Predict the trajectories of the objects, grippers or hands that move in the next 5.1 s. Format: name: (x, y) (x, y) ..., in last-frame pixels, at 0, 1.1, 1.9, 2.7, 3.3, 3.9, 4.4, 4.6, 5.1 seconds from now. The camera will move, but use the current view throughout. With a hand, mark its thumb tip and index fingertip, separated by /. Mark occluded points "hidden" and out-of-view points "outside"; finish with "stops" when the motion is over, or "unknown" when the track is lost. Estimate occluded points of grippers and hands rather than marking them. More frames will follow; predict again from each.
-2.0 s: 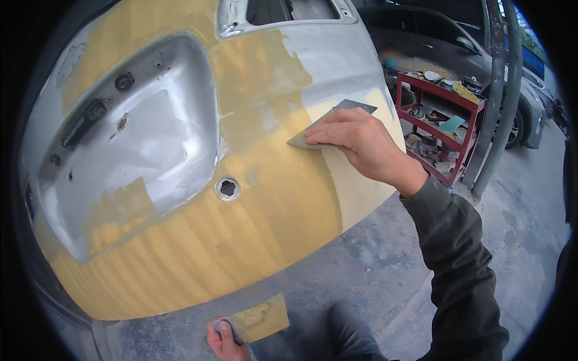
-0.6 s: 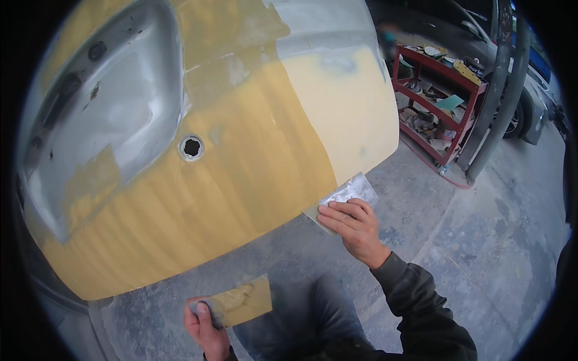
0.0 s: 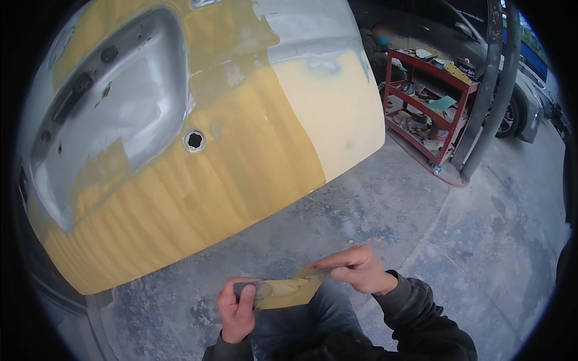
dark metal putty spreader: (318, 270) (337, 207) (308, 247) (307, 54) (305, 63) (326, 110) (335, 155) (335, 171) (344, 192)
metal blade loaded with yellow filler: (280, 292) (239, 270) (226, 250) (214, 279) (226, 270) (236, 269) (237, 271) (238, 273) (239, 284)
left hand: (244, 286)/(250, 285) (200, 278)/(209, 273) (194, 263)/(200, 253) (180, 292)/(194, 291) (191, 281)/(204, 278) (196, 278)/(207, 276) (197, 280)/(209, 278) (197, 282)/(208, 280) (201, 295)/(210, 292)
right hand: (328, 273)/(312, 266) (340, 221)/(329, 210) (317, 262)/(296, 261) (301, 72)/(283, 61) (301, 79)/(285, 74) (324, 130)/(306, 125) (333, 178)/(318, 170) (335, 191)/(320, 184) (343, 212)/(329, 204)

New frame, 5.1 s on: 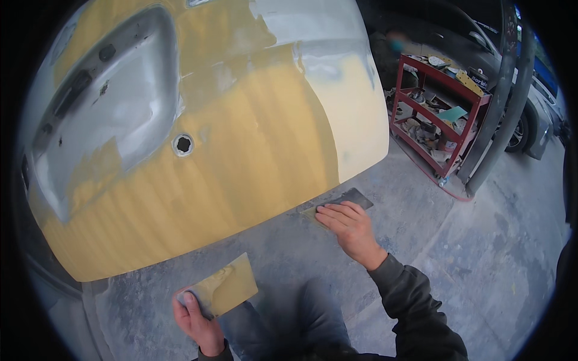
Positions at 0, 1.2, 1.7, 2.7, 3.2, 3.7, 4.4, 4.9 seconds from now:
dark metal putty spreader: (340, 205) (334, 59) (324, 67) (355, 180) (367, 196) (316, 268) (335, 200) (382, 158)
metal blade loaded with yellow filler: (223, 288) (217, 290) (222, 289) (233, 291) (230, 304) (227, 293) (234, 302) (247, 300)
left hand: (184, 295)/(194, 292) (187, 298)/(189, 296) (184, 290)/(195, 290) (192, 289)/(202, 290) (187, 305)/(197, 304) (187, 296)/(197, 294) (193, 302)/(205, 302) (212, 301)/(215, 296)
right hand: (336, 225)/(322, 216) (345, 67)/(330, 54) (327, 81)/(306, 75) (349, 203)/(336, 194) (364, 212)/(353, 201) (321, 276)/(310, 271) (343, 209)/(333, 199) (391, 172)/(387, 159)

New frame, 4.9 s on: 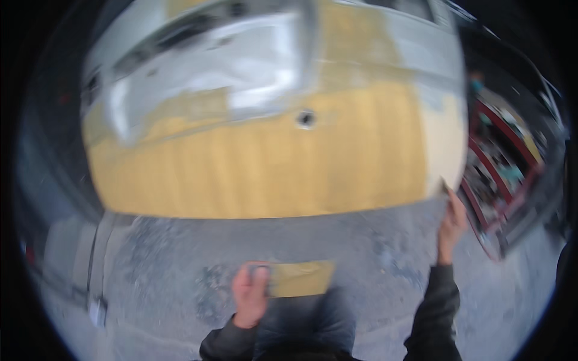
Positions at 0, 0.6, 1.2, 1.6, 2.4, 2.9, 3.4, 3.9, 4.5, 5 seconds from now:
dark metal putty spreader: (446, 189) (315, 255) (264, 269) (264, 256) (269, 277) (376, 288) (414, 279) (439, 236) (426, 239) (448, 136)
metal blade loaded with yellow filler: (296, 279) (260, 275) (234, 275) (248, 271) (244, 290) (348, 313) (406, 265) (397, 236) (388, 230) (322, 227)
left hand: (261, 270)/(265, 267) (234, 271)/(244, 267) (223, 277)/(233, 264) (241, 277)/(250, 272) (230, 284)/(232, 284) (315, 307)/(323, 304) (374, 270)/(378, 265) (361, 232)/(371, 224) (351, 226)/(366, 222) (272, 235)/(289, 224)
right hand: (450, 204)/(449, 191) (318, 238)/(324, 244) (262, 259)/(266, 263) (261, 244)/(262, 243) (270, 280)/(269, 276) (374, 285)/(374, 292) (419, 263)/(410, 262) (446, 239)/(441, 234) (428, 261)/(420, 249) (446, 155)/(439, 139)

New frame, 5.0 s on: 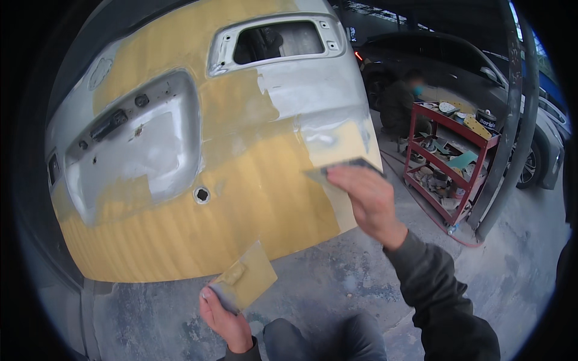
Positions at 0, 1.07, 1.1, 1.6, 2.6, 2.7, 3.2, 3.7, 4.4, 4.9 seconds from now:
dark metal putty spreader: (343, 172) (314, 147) (315, 149) (328, 187) (364, 211) (358, 166) (336, 122) (337, 151) (349, 205) (351, 236)
metal blade loaded with yellow filler: (244, 278) (255, 286) (256, 286) (256, 288) (253, 298) (254, 296) (252, 300) (265, 294) stops
left hand: (201, 290)/(216, 279) (213, 291)/(226, 284) (213, 291)/(226, 284) (217, 292)/(231, 286) (211, 303)/(226, 297) (213, 302)/(226, 296) (211, 304)/(225, 299) (223, 297)/(236, 293) (227, 297)/(239, 294) (223, 301)/(237, 297)
right hand: (346, 191)/(331, 179) (314, 157)/(299, 154) (315, 160)/(300, 157) (329, 205)/(310, 197) (359, 228)/(345, 218) (365, 186)/(350, 176) (335, 133)/(320, 124) (339, 164)/(323, 160) (349, 223)/(335, 214) (349, 254)/(338, 245)

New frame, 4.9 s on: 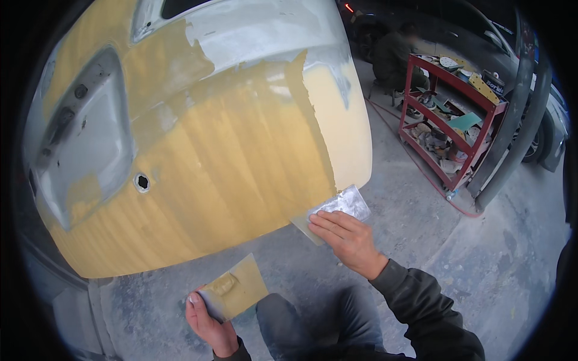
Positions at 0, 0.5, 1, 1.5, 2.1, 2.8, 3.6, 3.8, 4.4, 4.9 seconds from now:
dark metal putty spreader: (331, 213) (349, 89) (317, 71) (332, 121) (342, 182) (341, 210) (335, 260) (341, 259) (366, 154) (337, 51)
metal blade loaded with yellow filler: (232, 289) (225, 294) (229, 287) (242, 284) (244, 285) (232, 301) (301, 300) (302, 295) (215, 295) (230, 302)
left hand: (187, 295)/(204, 289) (180, 303)/(193, 296) (188, 296)/(204, 294) (198, 289)/(213, 283) (199, 292)/(213, 285) (185, 309)/(200, 300) (259, 295)/(270, 289) (261, 289)/(271, 282) (172, 303)/(187, 301) (184, 307)/(197, 306)
right hand: (329, 235)/(314, 224) (352, 112)/(333, 98) (318, 87)/(298, 78) (337, 138)/(315, 132) (342, 203)/(326, 193) (336, 225)/(324, 216) (347, 262)/(333, 254) (354, 262)/(340, 260) (377, 170)/(362, 156) (335, 69)/(316, 57)

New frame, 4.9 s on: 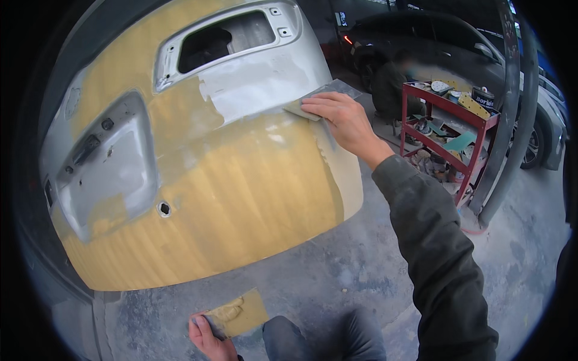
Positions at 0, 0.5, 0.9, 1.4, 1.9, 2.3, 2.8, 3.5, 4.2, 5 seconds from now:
dark metal putty spreader: (322, 100) (337, 152) (350, 188) (352, 215) (361, 233) (324, 303) (367, 169) (363, 226) (362, 248) (333, 237)
metal blade loaded with yellow filler: (235, 315) (254, 307) (255, 308) (252, 311) (248, 317) (293, 318) (256, 317) (260, 320) (272, 318) (264, 313)
left hand: (193, 316)/(204, 317) (211, 305)/(223, 307) (214, 305)/(226, 307) (210, 309)/(222, 310) (206, 317)/(218, 316) (255, 309)/(264, 307) (212, 313)/(224, 314) (217, 315)/(230, 318) (231, 316)/(242, 315) (226, 314)/(238, 312)
right hand: (321, 116)/(304, 107) (344, 170)/(323, 163) (351, 208)/(335, 199) (349, 232)/(337, 224) (356, 248)/(346, 239) (333, 309)/(317, 304) (366, 182)/(354, 171) (362, 238)/(352, 232) (362, 251)/(357, 243) (340, 241)/(340, 230)

